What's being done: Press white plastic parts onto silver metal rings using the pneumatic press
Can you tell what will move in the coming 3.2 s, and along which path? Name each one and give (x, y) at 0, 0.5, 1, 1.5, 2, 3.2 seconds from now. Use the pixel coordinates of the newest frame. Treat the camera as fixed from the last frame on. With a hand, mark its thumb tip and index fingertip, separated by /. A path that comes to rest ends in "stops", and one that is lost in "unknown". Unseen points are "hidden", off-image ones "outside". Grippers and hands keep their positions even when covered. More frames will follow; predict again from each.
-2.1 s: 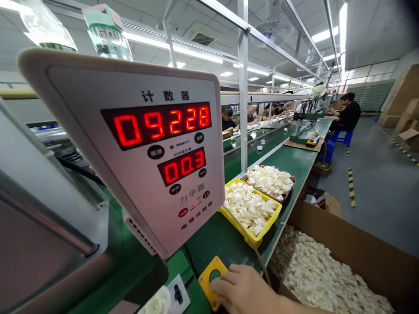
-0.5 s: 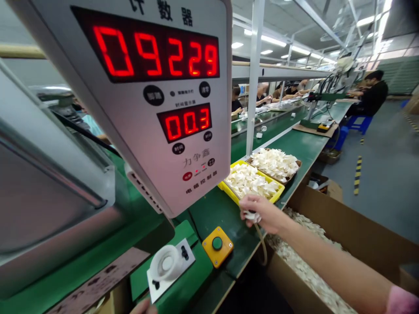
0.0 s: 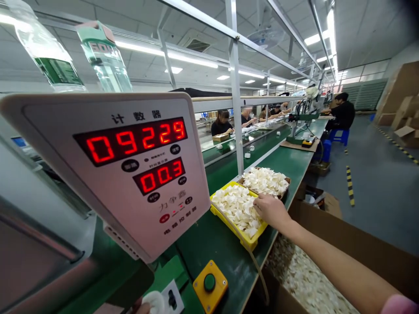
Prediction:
white plastic part: (218, 269) (186, 294) outside outside outside outside
right hand: (256, 204)/(258, 209) (247, 207)/(246, 208) (158, 297)/(160, 306) (163, 306)/(165, 312) (191, 304)/(183, 290) outside

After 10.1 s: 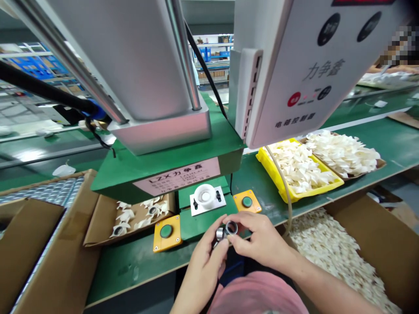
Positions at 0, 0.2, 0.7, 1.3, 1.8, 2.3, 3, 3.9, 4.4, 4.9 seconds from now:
bunch of silver metal rings: (225, 232) (222, 241) (219, 247) (223, 254) (219, 250) (222, 248) (218, 247) (227, 237) (217, 250) (231, 272)
left hand: (224, 236)/(224, 220) (218, 228)/(225, 223) (218, 231)/(225, 234) (217, 232)/(228, 241) (204, 227)/(223, 230) (207, 226)/(223, 226) (206, 227)/(216, 225) (218, 235)/(216, 218) (212, 242)/(208, 218) (230, 271)/(217, 222)
right hand: (232, 238)/(223, 226) (230, 234)/(223, 219) (226, 242)/(218, 226) (219, 250)/(215, 237) (215, 261)/(208, 244) (218, 264)/(214, 251) (224, 239)/(220, 221) (220, 251)/(218, 231) (229, 264)/(210, 242) (228, 259)/(212, 262)

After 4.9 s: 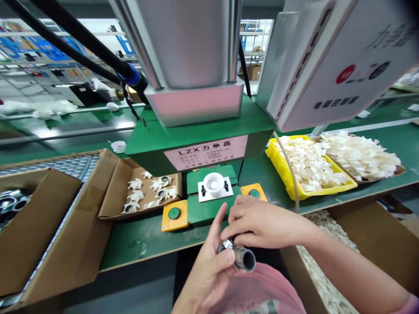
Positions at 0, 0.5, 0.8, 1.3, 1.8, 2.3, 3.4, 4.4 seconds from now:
bunch of silver metal rings: (237, 255) (238, 258) (228, 238) (221, 227) (219, 229) (219, 234) (230, 228) (228, 222)
left hand: (236, 253)/(224, 209) (236, 254)/(226, 210) (225, 231)/(223, 213) (218, 221)/(218, 214) (216, 220)/(217, 215) (207, 219)/(212, 214) (229, 238)/(221, 211) (219, 228)/(220, 214)
right hand: (235, 243)/(220, 243) (238, 243)/(231, 240) (243, 206)/(234, 197) (231, 214)/(221, 205) (229, 220)/(221, 211) (224, 238)/(221, 213) (233, 236)/(230, 212) (229, 235)/(219, 211)

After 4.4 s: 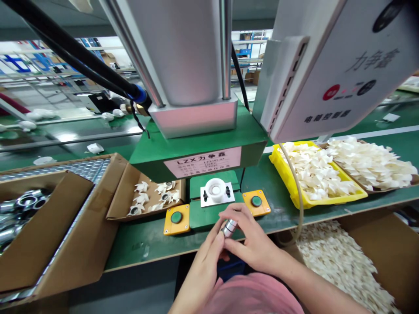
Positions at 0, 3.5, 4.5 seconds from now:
bunch of silver metal rings: (228, 229) (177, 249) (174, 226)
left hand: (219, 234)/(221, 220) (174, 230)/(186, 223) (178, 229)/(174, 217)
right hand: (229, 242)/(219, 217) (217, 194)/(208, 192) (256, 207)/(250, 199)

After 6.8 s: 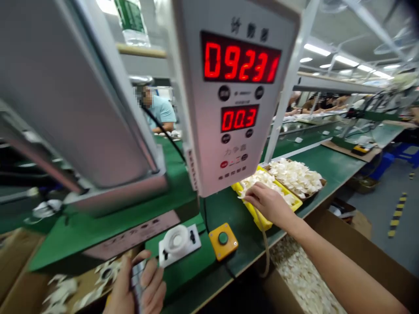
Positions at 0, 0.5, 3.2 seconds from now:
bunch of silver metal rings: (138, 283) outside (164, 256)
white plastic part: (243, 194) (171, 242) hidden
left hand: (137, 259)/(148, 260) (114, 305)/(134, 290) (164, 227)/(166, 240)
right hand: (244, 200)/(245, 202) (174, 246)/(179, 243) (246, 173)/(244, 174)

